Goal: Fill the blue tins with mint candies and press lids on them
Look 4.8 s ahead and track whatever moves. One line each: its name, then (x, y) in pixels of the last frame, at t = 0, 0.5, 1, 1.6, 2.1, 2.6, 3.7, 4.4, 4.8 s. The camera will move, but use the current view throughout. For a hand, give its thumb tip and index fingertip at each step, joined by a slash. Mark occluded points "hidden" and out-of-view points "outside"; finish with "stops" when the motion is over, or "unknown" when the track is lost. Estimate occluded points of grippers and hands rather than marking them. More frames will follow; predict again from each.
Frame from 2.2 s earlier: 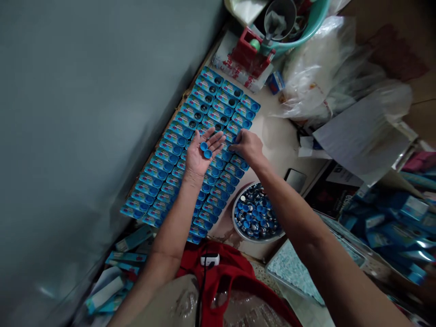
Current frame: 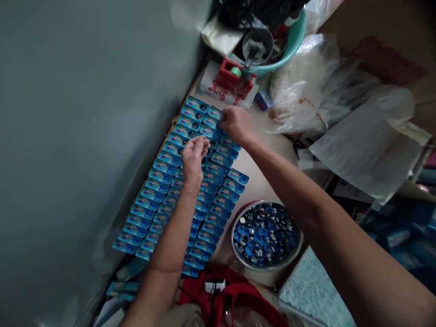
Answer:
handful of blue lids: hidden hidden hidden (269, 221) (266, 221) (267, 216) (195, 185) (185, 172) (189, 176)
left hand: (202, 133)/(203, 138) (265, 217)/(261, 213) (262, 203)/(260, 198) (269, 205)/(278, 210) (270, 205)/(279, 211) (273, 201)/(278, 203) (185, 169)/(192, 169) (170, 160)/(175, 158) (176, 165)/(183, 162)
right hand: (224, 124)/(222, 123) (245, 163)/(253, 166) (266, 203)/(261, 199) (297, 223)/(284, 220) (274, 237)/(268, 224) (267, 230)/(271, 220) (224, 150)/(220, 147) (208, 148)/(208, 147) (195, 182)/(192, 184)

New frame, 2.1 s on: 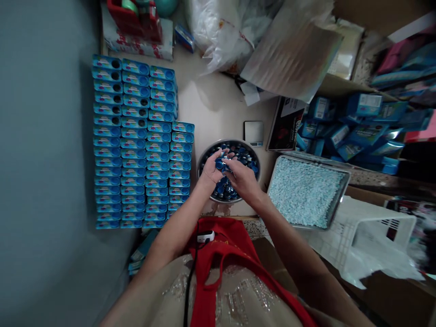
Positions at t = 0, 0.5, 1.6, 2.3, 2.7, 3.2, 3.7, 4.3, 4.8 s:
handful of blue lids: (221, 164) (217, 158) (139, 153) (123, 144) (130, 147) (116, 148) (111, 150) (123, 151) (128, 153)
left hand: (222, 149)/(227, 151) (219, 144)/(222, 143) (122, 142)/(126, 138) (104, 138)/(101, 132) (113, 141)/(114, 135) (93, 141)/(93, 135) (85, 144)/(84, 138) (106, 146)/(103, 140) (109, 146)/(109, 139)
right hand: (226, 173)/(219, 164) (208, 165)/(214, 158) (151, 109)/(148, 108) (138, 114)/(138, 113) (134, 149)/(133, 152) (152, 116)/(147, 114) (143, 121)/(136, 115) (144, 139)/(140, 138) (149, 126)/(146, 121)

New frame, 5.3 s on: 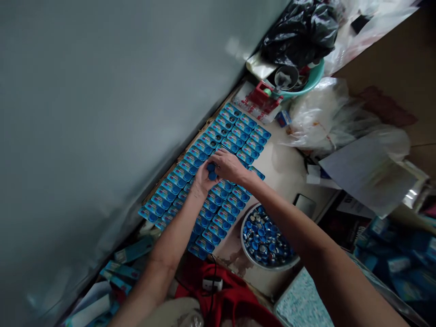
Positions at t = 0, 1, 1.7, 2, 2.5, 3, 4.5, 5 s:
handful of blue lids: (212, 171) (219, 146) (222, 161) (222, 154) (220, 155) (223, 162) (217, 164) (215, 164)
left hand: (211, 158)/(214, 157) (213, 135)/(222, 129) (217, 147)/(227, 146) (214, 140)/(227, 136) (210, 138)/(225, 136) (210, 147)/(225, 146) (209, 149)/(223, 148) (217, 155)/(220, 150)
right hand: (217, 167)/(207, 166) (233, 100)/(241, 108) (227, 151)/(220, 151) (234, 118)/(232, 117) (228, 117)/(231, 117) (224, 143)/(219, 143) (227, 132)/(224, 131) (223, 136)/(221, 132)

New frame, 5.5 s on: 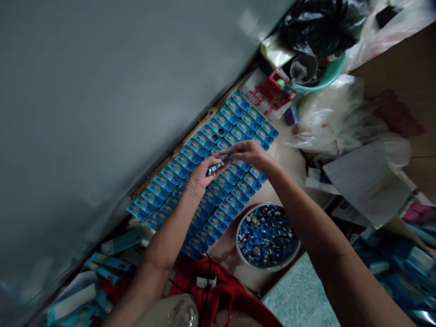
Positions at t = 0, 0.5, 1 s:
handful of blue lids: (215, 168) (204, 159) (205, 166)
left hand: (221, 161)/(223, 152) (206, 154)/(211, 143) (210, 161)/(213, 152)
right hand: (228, 157)/(223, 154) (222, 129)/(222, 123) (217, 157)/(213, 155)

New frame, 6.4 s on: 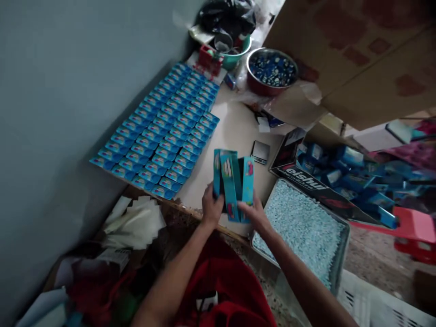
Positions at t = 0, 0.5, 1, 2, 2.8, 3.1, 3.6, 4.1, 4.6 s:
teal cardboard display box: (217, 174) (207, 159) (206, 194) stops
teal cardboard display box: (230, 185) (228, 162) (226, 193) (239, 165) (235, 164) stops
teal cardboard display box: (247, 186) (261, 185) (261, 187) (260, 189) (260, 189) (260, 189) (258, 192) (254, 190) (251, 189)
stack of blue mint tins: hidden hidden hidden hidden (178, 184) (175, 191) (268, 179) (260, 177) (261, 175)
left hand: (221, 191)/(222, 182) (205, 172)/(202, 160) (202, 202)/(200, 185) (226, 175)/(227, 167) (167, 186)/(174, 177) (157, 205)/(157, 194) (247, 203)/(248, 205) (239, 204)/(240, 206) (243, 203)/(243, 205)
right hand: (234, 198)/(237, 180) (265, 192)/(259, 190) (267, 193)/(268, 193) (253, 150)/(251, 149) (168, 194)/(172, 174) (171, 202)/(181, 172) (262, 188)/(280, 170) (257, 185)/(265, 165) (256, 184)/(265, 172)

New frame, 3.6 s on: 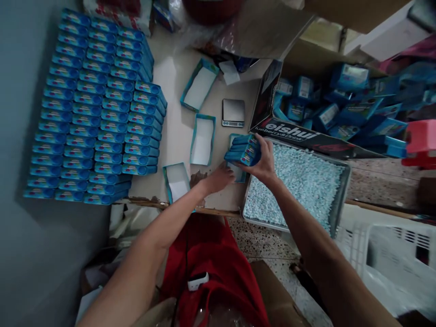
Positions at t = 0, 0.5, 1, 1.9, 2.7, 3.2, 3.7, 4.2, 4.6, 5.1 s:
teal cardboard display box: (178, 184) (178, 184) (178, 184) (178, 184) (181, 188) (180, 195) stops
teal cardboard display box: (203, 140) (203, 140) (203, 140) (203, 140) (203, 140) (203, 140) (203, 140) (203, 140) (203, 140) (202, 152)
stack of blue mint tins: (140, 160) (140, 160) (140, 160) (139, 160) (231, 172) (226, 168) (224, 172) stops
stack of blue mint tins: (144, 130) (144, 130) (144, 130) (144, 130) (144, 130) (144, 130) (144, 130) (138, 145) (140, 139) (199, 132)
left hand: (228, 182)/(231, 183) (221, 185)/(223, 186) (225, 183)/(226, 184) (122, 172)/(130, 163) (185, 190)/(188, 187) (158, 178)/(158, 171) (144, 191)/(144, 186) (157, 199)/(158, 192) (158, 186)/(156, 180) (188, 153)/(184, 142)
right hand: (238, 163)/(254, 136) (235, 159)/(238, 133) (232, 160)/(239, 142) (136, 173)/(131, 148) (227, 184)/(225, 167) (216, 181)/(227, 155) (137, 157)/(133, 130) (147, 153)/(128, 132) (146, 152)/(129, 124) (197, 145)/(201, 113)

